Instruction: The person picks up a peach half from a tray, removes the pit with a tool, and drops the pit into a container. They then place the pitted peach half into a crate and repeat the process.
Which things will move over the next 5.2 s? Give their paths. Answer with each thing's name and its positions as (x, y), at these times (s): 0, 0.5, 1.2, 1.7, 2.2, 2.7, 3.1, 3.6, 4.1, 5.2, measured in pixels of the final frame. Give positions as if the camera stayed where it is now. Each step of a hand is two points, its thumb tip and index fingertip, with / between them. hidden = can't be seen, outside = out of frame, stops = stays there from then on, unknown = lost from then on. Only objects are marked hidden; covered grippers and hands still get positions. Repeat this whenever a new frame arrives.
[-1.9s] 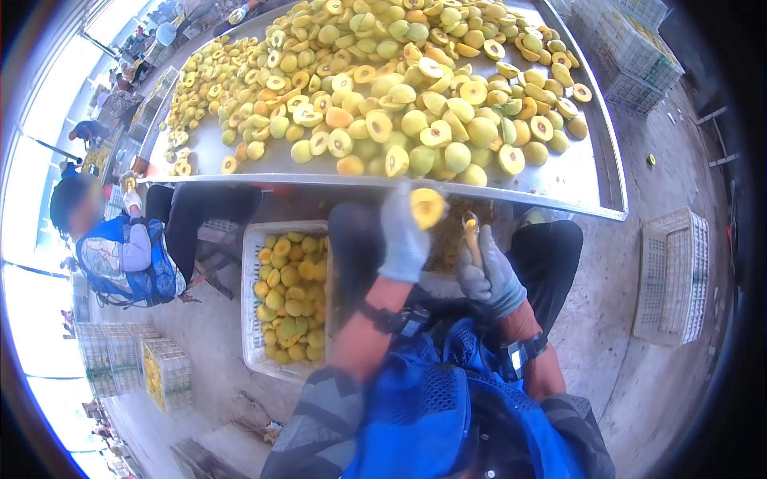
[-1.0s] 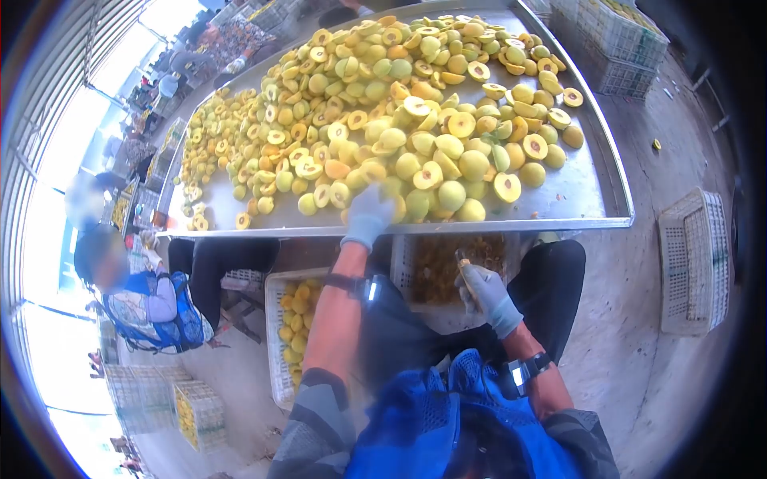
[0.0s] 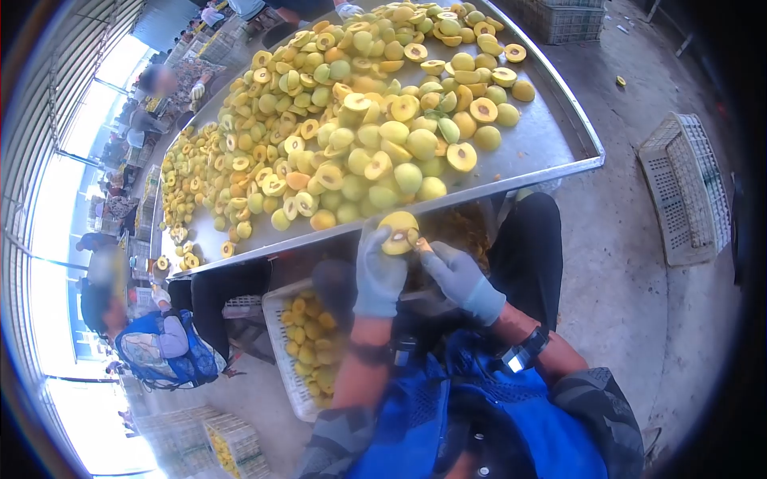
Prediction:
wooden-handled pitting tool: (423, 247) (423, 248) (417, 253) (418, 253) (420, 262) (426, 272) (440, 266) (442, 252) (447, 240) (404, 250)
yellow peach half: (398, 232) (400, 240) (400, 239) (399, 238) (405, 244) (419, 245) (414, 235) (273, 328) hidden hidden
yellow-green peach half: (382, 195) (382, 195) (382, 195) (382, 195) (382, 195) (382, 195) (382, 195) (382, 195) (382, 188) (389, 242)
left hand: (391, 231)/(389, 215) (407, 229)/(405, 209) (367, 227)/(398, 214) (359, 224)/(396, 213) (364, 224)/(411, 223) (390, 217)/(431, 234) (384, 210)/(418, 213) (250, 303)/(244, 302) (401, 198)/(370, 181) (346, 237)/(382, 220)
right hand: (423, 252)/(421, 260) (423, 258)/(427, 261) (415, 265)/(421, 268) (416, 275)/(414, 262) (416, 266)/(414, 285) (425, 258)/(434, 296) (447, 251)/(440, 285) (445, 233)/(438, 265) (446, 233)/(441, 258) (401, 259)/(410, 267)

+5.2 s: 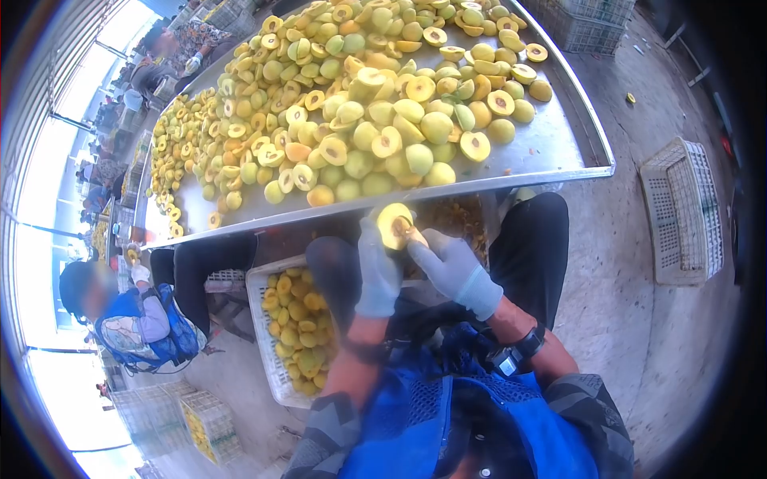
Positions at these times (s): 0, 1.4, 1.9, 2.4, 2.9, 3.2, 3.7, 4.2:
wooden-handled pitting tool: (415, 236) (418, 269) (435, 245) (430, 238) (434, 236) (422, 232) (435, 228) (447, 220)
yellow-green peach half: (394, 225) (413, 242) (345, 232) hidden hidden hidden hidden hidden
orange-yellow peach half: (320, 196) (320, 196) (320, 196) (320, 196) (314, 189) (342, 194) (402, 230) (395, 237)
left hand: (353, 216)/(392, 201) (395, 218)/(427, 235) (343, 223)/(328, 213) (297, 209)/(286, 207) (324, 191)/(306, 183) (326, 214)/(334, 177) (387, 238)/(391, 209) (391, 236)/(394, 215)
right hand: (412, 245)/(418, 254) (422, 257)/(429, 289) (451, 225)/(434, 260) (437, 221)/(424, 251) (437, 221)/(429, 252) (427, 233)/(423, 259) (424, 239)/(422, 247) (438, 231)/(437, 232)

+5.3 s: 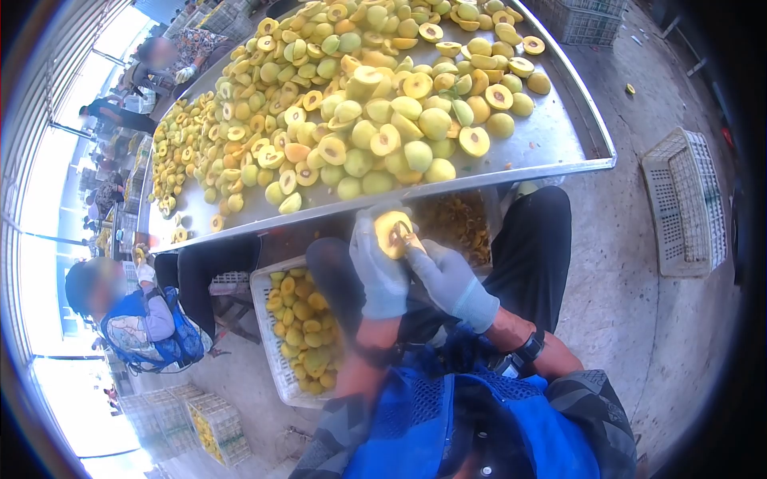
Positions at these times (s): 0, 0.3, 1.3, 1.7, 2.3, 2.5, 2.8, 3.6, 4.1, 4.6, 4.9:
wooden-handled pitting tool: (413, 243) (410, 246) (404, 257) (405, 261) (408, 278) (411, 280) (421, 275) (435, 232) (449, 246) (443, 245) (434, 240)
orange-yellow peach half: (393, 234) (391, 234) (390, 236) (396, 243) (401, 259) (399, 262) (392, 243) hidden hidden hidden hidden
yellow-green peach half: (290, 204) (290, 204) (290, 204) (290, 204) (290, 204) (290, 204) (290, 204) (290, 204) (273, 192) (311, 193) (337, 194)
left hand: (378, 216)/(390, 207) (369, 216)/(390, 209) (364, 220)/(392, 216) (371, 211)/(410, 223) (385, 215)/(415, 251) (378, 215)/(407, 255) (369, 200)/(403, 216) (251, 279)/(251, 276) (295, 186)/(284, 200) (314, 190)/(302, 181) (329, 192)/(338, 179)
right hand: (412, 251)/(410, 268) (406, 257)/(406, 265) (400, 267)/(390, 274) (405, 264)/(407, 294) (410, 268)/(430, 298) (415, 269)/(430, 299) (433, 261)/(433, 296) (436, 227)/(430, 248) (460, 221)/(432, 260) (451, 226)/(424, 251) (436, 245)/(417, 257)

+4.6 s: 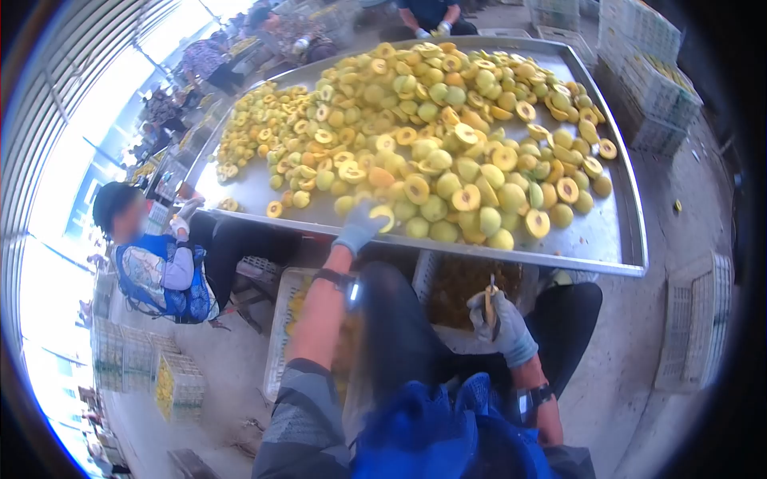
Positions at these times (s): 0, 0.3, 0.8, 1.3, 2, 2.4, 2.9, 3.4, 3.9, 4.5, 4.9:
wooden-handled pitting tool: (490, 303) (491, 295) (496, 300) (487, 306) (482, 302) (474, 300) (470, 304) (478, 304) (476, 309) (484, 313) (485, 333)
yellow-green peach half: (381, 219) (418, 230) (480, 274) (466, 282) (468, 287) (463, 289) (462, 290) (469, 290) (474, 292) (479, 290) (483, 295)
left hand: (386, 218)/(378, 205) (416, 226)/(423, 217) (494, 280)/(492, 254) (462, 270)/(469, 255) (448, 270)/(473, 264) (436, 266)/(472, 270) (441, 267)/(471, 274) (449, 256)/(480, 272) (460, 263)/(484, 278) (463, 263)/(484, 278) (470, 276)/(490, 282)
right hand: (503, 289)/(472, 303) (492, 299)/(472, 305) (495, 306)/(486, 311) (484, 314)/(482, 315) (478, 309)/(477, 312) (470, 307)/(468, 316) (466, 309)/(463, 319) (478, 311)/(465, 337) (478, 309)/(476, 340) (488, 306)/(483, 341) (488, 312)/(489, 347)

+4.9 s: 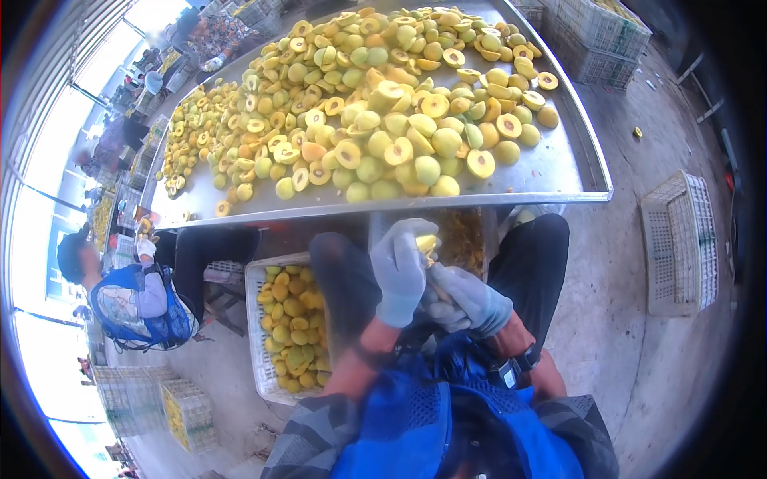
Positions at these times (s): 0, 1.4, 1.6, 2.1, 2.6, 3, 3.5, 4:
wooden-handled pitting tool: (436, 285) (431, 273) (439, 255) (431, 252) (439, 252) (439, 259) (442, 252) (423, 238)
yellow-green peach half: (425, 245) (410, 238) (365, 234) hidden hidden hidden hidden hidden
yellow peach half: (348, 153) (348, 153) (348, 153) (348, 153) (353, 145) (354, 160) (397, 214) (409, 225)
left hand: (402, 227)/(430, 230) (400, 211)/(425, 222) (343, 216)/(358, 214) (287, 219)/(281, 212) (360, 152)/(347, 140) (361, 161)/(348, 149) (380, 209)/(396, 196) (382, 218)/(406, 207)
right hand: (434, 262)/(444, 299) (444, 257)/(438, 290) (451, 237)/(435, 268) (437, 235)/(423, 263) (439, 236)/(424, 257) (438, 242)/(424, 262) (444, 251)/(429, 269) (426, 244)/(426, 263)

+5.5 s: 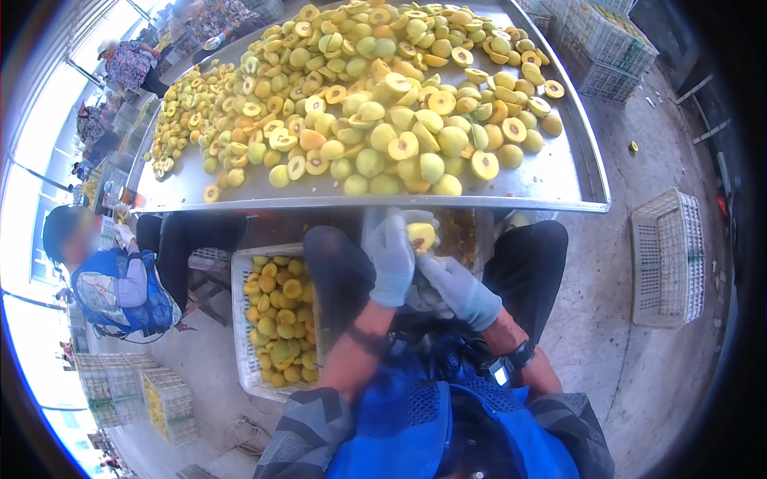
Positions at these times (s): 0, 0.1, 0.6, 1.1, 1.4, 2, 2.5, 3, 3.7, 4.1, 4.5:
wooden-handled pitting tool: (423, 255) (422, 258) (420, 275) (422, 260) (430, 251) (437, 242) (439, 245) (447, 250) (428, 237) stops
yellow peach half: (419, 236) (420, 240) (421, 245) (417, 241) (402, 235) hidden hidden hidden hidden hidden hidden
yellow-green peach half: (355, 186) (355, 186) (355, 186) (355, 186) (355, 186) (355, 186) (339, 169) (346, 177) (397, 215) (413, 218) (417, 218)
left hand: (390, 210)/(427, 220) (393, 211)/(429, 227) (411, 214)/(434, 239) (402, 214)/(418, 233) (388, 211)/(399, 223) (293, 216)/(289, 211) (366, 184)/(354, 178) (355, 175)/(351, 166) (402, 204)/(405, 196) (385, 195)/(415, 194) (392, 195)/(423, 195)
right hand: (422, 254)/(417, 289) (422, 256)/(426, 290) (422, 260)/(420, 292) (415, 262)/(418, 272) (427, 257)/(430, 255) (435, 244)/(437, 253) (437, 245)/(436, 257) (445, 249)/(439, 256) (427, 244)/(419, 258) (426, 238)/(420, 244) (429, 237)/(423, 246)

